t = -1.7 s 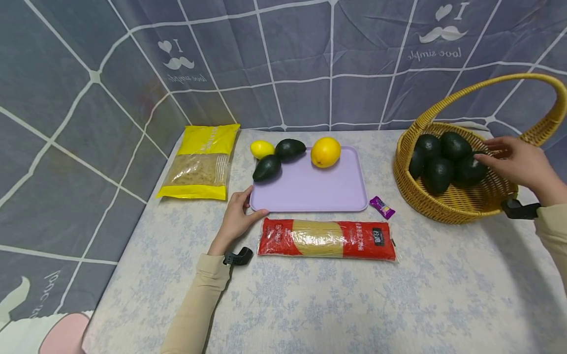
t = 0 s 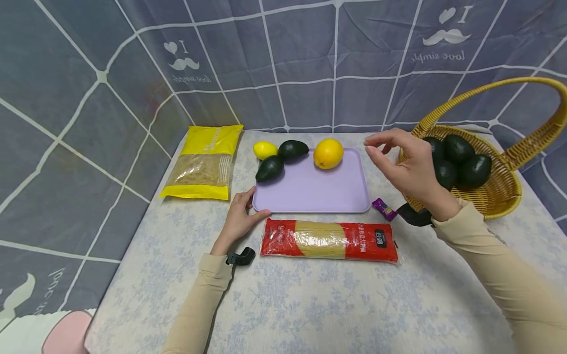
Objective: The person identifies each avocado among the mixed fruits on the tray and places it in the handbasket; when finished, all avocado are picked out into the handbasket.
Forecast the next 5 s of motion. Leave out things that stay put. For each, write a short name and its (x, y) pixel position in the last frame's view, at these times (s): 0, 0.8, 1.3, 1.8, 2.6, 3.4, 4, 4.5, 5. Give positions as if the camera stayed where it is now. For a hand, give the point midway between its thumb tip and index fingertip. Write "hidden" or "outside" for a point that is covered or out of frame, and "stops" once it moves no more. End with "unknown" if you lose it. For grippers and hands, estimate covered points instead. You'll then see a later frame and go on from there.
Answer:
dark green avocado: (270, 169) (270, 169) (270, 169) (270, 169) (269, 168) (269, 171) (273, 174) (283, 175) (299, 153)
right hand: (364, 147) (285, 141) (269, 149) (262, 160) (264, 167) (263, 171) (267, 176) (276, 177) (291, 153)

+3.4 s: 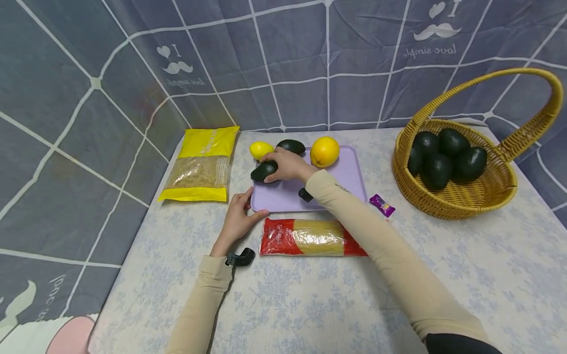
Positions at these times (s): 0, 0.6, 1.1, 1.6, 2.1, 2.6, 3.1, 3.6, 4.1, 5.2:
dark green avocado: (266, 171) (269, 174) (279, 175) (294, 152) (335, 123) (423, 118) (485, 126) (488, 141) (483, 157) (465, 184)
right hand: (259, 171) (264, 176) (272, 177) (286, 153) (331, 120) (429, 111) (497, 118) (491, 133) (481, 152) (462, 178)

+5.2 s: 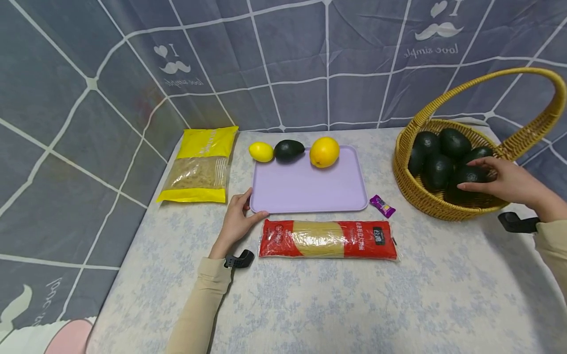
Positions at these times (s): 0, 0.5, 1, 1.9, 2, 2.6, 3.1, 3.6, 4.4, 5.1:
dark green avocado: (467, 183) (464, 186) (463, 187) (462, 190) (462, 190) (466, 194) stops
right hand: (464, 177) (461, 179) (463, 180) (464, 180) (464, 180) (464, 179) (465, 174) (485, 156) (429, 138) (329, 130)

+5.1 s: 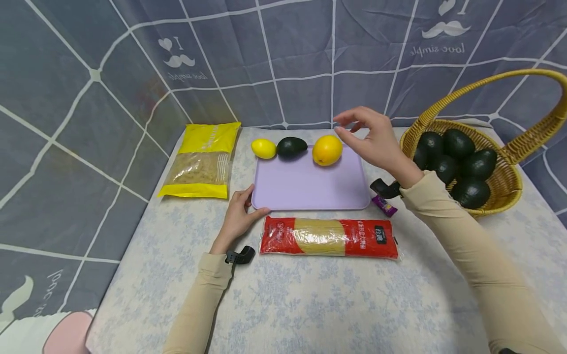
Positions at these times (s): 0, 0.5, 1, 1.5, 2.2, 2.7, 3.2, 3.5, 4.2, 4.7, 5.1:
dark green avocado: (291, 148) (291, 148) (291, 148) (291, 148) (289, 148) (288, 148) (286, 149) (285, 152) (282, 165) (285, 174) (285, 160)
right hand: (334, 126) (288, 133) (278, 141) (281, 143) (282, 145) (281, 147) (280, 149) (278, 153) (276, 168) (278, 177) (275, 162)

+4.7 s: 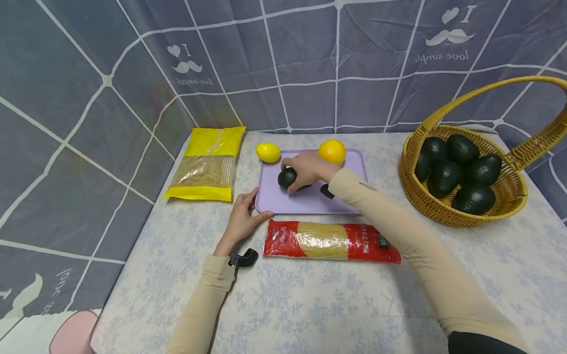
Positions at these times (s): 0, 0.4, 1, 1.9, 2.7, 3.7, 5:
dark green avocado: (289, 178) (290, 164) (297, 144) (370, 126) (465, 136) (449, 162) (439, 178)
right hand: (282, 181) (279, 166) (289, 142) (369, 117) (467, 127) (447, 156) (429, 174)

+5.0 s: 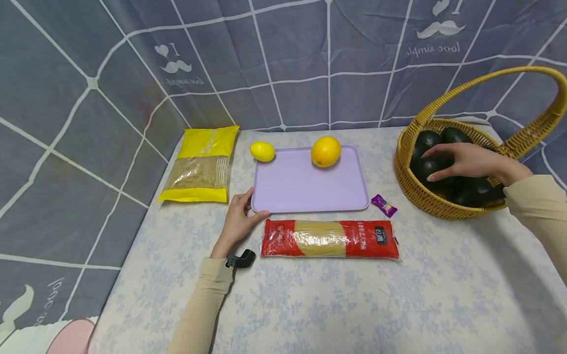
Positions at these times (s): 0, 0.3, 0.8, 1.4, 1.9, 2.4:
right hand: (423, 168) (421, 172) (426, 175) (430, 174) (433, 170) (436, 165)

